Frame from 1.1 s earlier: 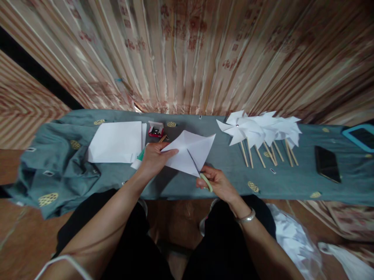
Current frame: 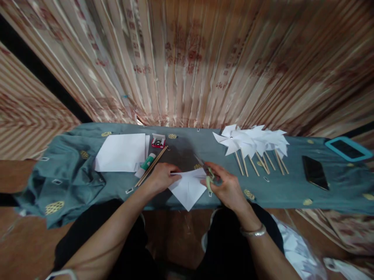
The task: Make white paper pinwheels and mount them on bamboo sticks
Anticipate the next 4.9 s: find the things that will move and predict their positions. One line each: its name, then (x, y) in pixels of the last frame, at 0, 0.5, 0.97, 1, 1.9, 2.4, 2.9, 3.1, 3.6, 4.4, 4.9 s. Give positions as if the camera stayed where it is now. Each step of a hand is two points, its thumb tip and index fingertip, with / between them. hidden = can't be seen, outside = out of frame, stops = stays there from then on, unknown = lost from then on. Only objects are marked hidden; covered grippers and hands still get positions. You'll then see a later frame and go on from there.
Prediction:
square white paper sheet: (188, 185) (194, 155) (189, 154) (188, 155) (172, 142) (174, 143) (175, 144) (174, 144) (172, 143) (173, 142) (174, 144)
green-handled scissors: (206, 173) (215, 159) (211, 161) (211, 161) (186, 193) (186, 190) (186, 189) (186, 189) (186, 187) stops
left hand: (179, 176)/(181, 176) (181, 163)/(157, 142) (200, 178)/(190, 161) (199, 176)/(191, 162) (176, 151)/(171, 148) (177, 153)/(174, 151) (178, 154)/(175, 151) (178, 154)/(175, 151) (176, 153)/(174, 153) (176, 153)/(173, 151) (177, 157)/(174, 156)
right hand: (205, 179)/(205, 163) (206, 161)/(212, 154) (199, 163)/(204, 157) (199, 163)/(204, 158) (179, 203)/(177, 195) (180, 197)/(176, 193) (180, 195)/(176, 191) stops

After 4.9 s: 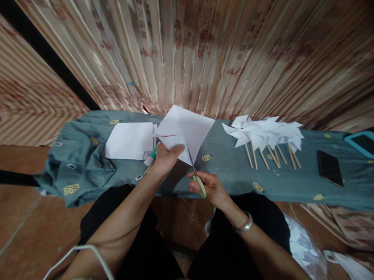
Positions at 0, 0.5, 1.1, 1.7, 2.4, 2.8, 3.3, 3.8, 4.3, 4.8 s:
square white paper sheet: (184, 133) (189, 137) (191, 139) (192, 140) (194, 142) (194, 142) (179, 136) (202, 163) (201, 144) (180, 127)
green-handled scissors: (195, 174) (196, 174) (197, 172) (199, 171) (200, 171) (200, 171) (221, 168) (224, 161) (229, 154) (205, 174)
left hand: (186, 146)/(183, 145) (188, 149)/(186, 146) (191, 152)/(186, 146) (193, 153)/(188, 147) (194, 155)/(189, 149) (194, 155)/(190, 150) (177, 147)/(174, 145) (194, 165)/(191, 156) (203, 160)/(200, 163) (184, 141)/(178, 143)
right hand: (188, 184)/(187, 179) (189, 183)/(188, 178) (190, 180)/(189, 177) (190, 178)/(190, 176) (191, 179)/(192, 179) (190, 178)/(191, 179) (214, 172)/(212, 170) (214, 165)/(214, 159) (215, 153)/(217, 153) (203, 180)/(194, 177)

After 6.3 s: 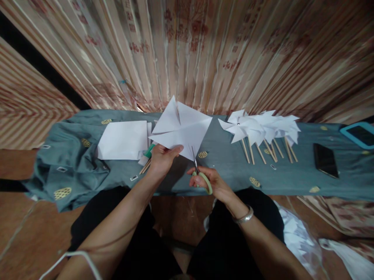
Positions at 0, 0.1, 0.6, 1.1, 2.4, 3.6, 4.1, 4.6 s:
square white paper sheet: (181, 129) (181, 129) (183, 132) (184, 131) (189, 136) (194, 141) stops
left hand: (183, 147)/(177, 153) (183, 147)/(177, 153) (184, 146)/(179, 146) (184, 145)/(179, 148) (187, 148)/(186, 146) (191, 153)/(190, 151) (191, 155)/(190, 153) (192, 155)/(191, 154)
right hand: (191, 178)/(187, 176) (191, 178)/(188, 176) (191, 179)/(188, 175) (191, 179)/(188, 175) (190, 177)/(190, 174) (191, 175)/(194, 169) stops

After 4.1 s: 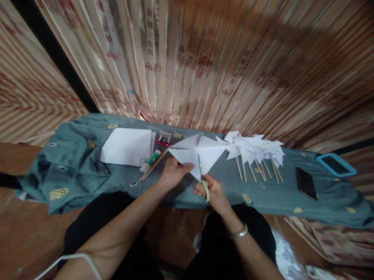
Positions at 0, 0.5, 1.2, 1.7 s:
square white paper sheet: (197, 152) (198, 153) (197, 154) (184, 148)
green-handled scissors: (203, 181) (203, 180) (203, 181) (214, 179)
left hand: (194, 166)/(193, 164) (195, 167)/(193, 165) (195, 166)/(193, 165) (183, 156)/(180, 154)
right hand: (193, 185)/(195, 179) (193, 185)/(195, 180) (193, 185)/(195, 180) (209, 180)/(206, 175)

